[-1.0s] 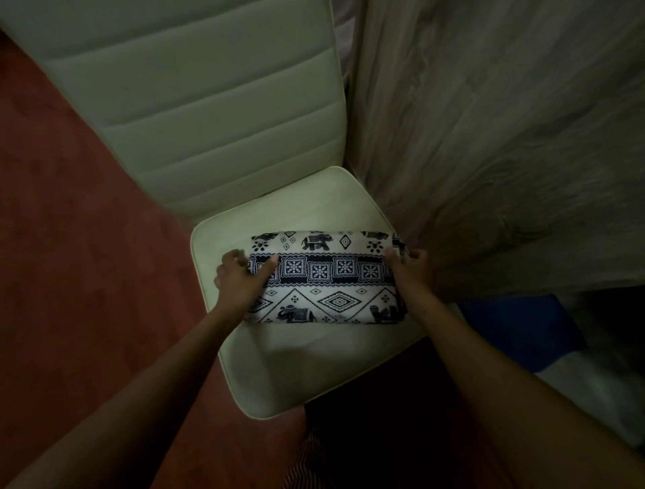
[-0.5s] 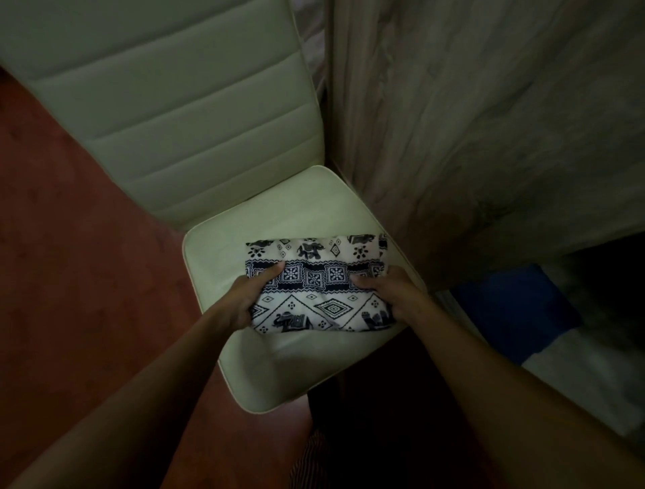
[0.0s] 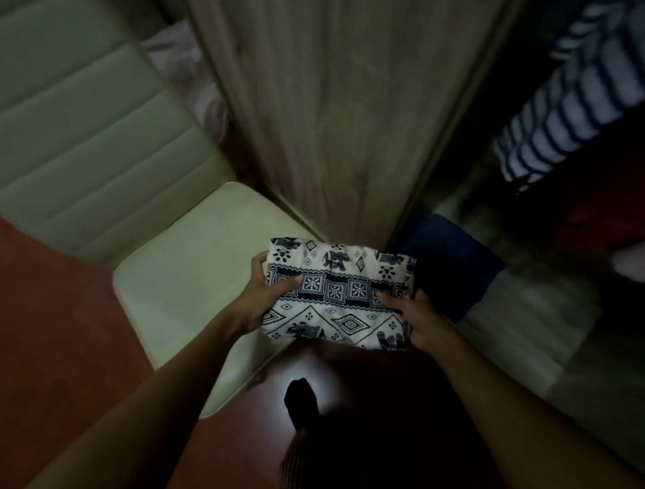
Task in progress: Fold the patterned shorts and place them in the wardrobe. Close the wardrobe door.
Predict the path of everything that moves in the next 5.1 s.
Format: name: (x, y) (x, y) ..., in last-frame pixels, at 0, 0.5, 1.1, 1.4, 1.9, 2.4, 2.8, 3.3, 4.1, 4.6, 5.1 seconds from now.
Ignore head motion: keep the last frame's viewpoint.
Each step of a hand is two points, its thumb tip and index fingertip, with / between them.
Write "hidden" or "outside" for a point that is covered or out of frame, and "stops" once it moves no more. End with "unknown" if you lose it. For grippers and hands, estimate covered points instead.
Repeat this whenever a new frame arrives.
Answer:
folded elephant-patterned shorts: (338, 294) (511, 332) (509, 293) (502, 295) (502, 285) (490, 285) (490, 285) (490, 285) (490, 285) (490, 285) hidden
wooden sliding wardrobe door: (338, 111) (338, 111) (338, 111) (338, 111) (338, 111) (338, 111) (338, 111) (338, 111) outside outside outside
left hand: (302, 279)/(278, 257) (448, 285)/(442, 255) (471, 235)/(479, 220) (484, 253)/(494, 242) (476, 256)/(481, 236) (462, 264)/(462, 251) (470, 284)/(468, 284) (574, 227)/(563, 226) outside unknown
right hand: (374, 298)/(382, 286) (518, 330)/(530, 331) (517, 293)/(534, 299) (503, 276)/(523, 266) (497, 276)/(521, 270) (485, 292)/(508, 286) (501, 320)/(499, 313) outside/(644, 309) outside outside unknown

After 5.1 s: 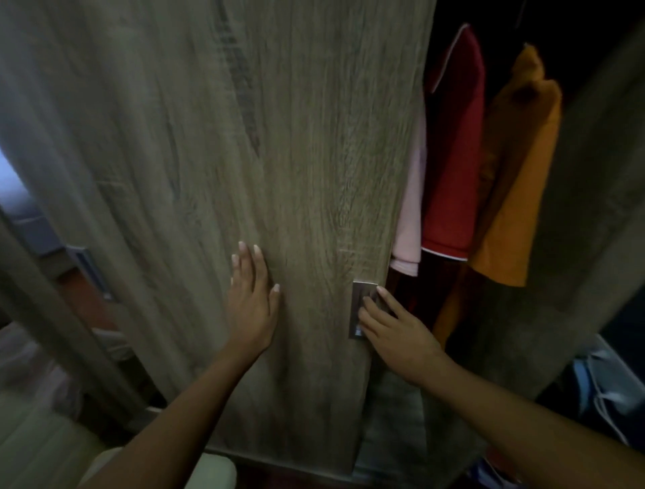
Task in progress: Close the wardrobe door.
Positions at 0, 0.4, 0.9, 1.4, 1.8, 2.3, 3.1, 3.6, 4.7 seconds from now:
wooden sliding wardrobe door: (232, 222) (303, 222) (353, 230) (380, 231) (386, 232) (364, 227) (365, 229) (365, 225) (376, 227)
left hand: (278, 285)/(254, 250) (356, 302)/(340, 263) (419, 321)/(407, 279) (455, 327)/(441, 284) (462, 329)/(450, 283) (448, 326)/(431, 281) (440, 329)/(426, 283) (438, 326)/(423, 280) (449, 335)/(441, 284)
right hand: (385, 339)/(373, 317) (472, 351)/(451, 318) (546, 368)/(522, 332) (585, 380)/(560, 342) (585, 382)/(566, 341) (565, 394)/(561, 352) (561, 295)/(588, 260) (581, 292)/(599, 268) (596, 391)/(583, 366)

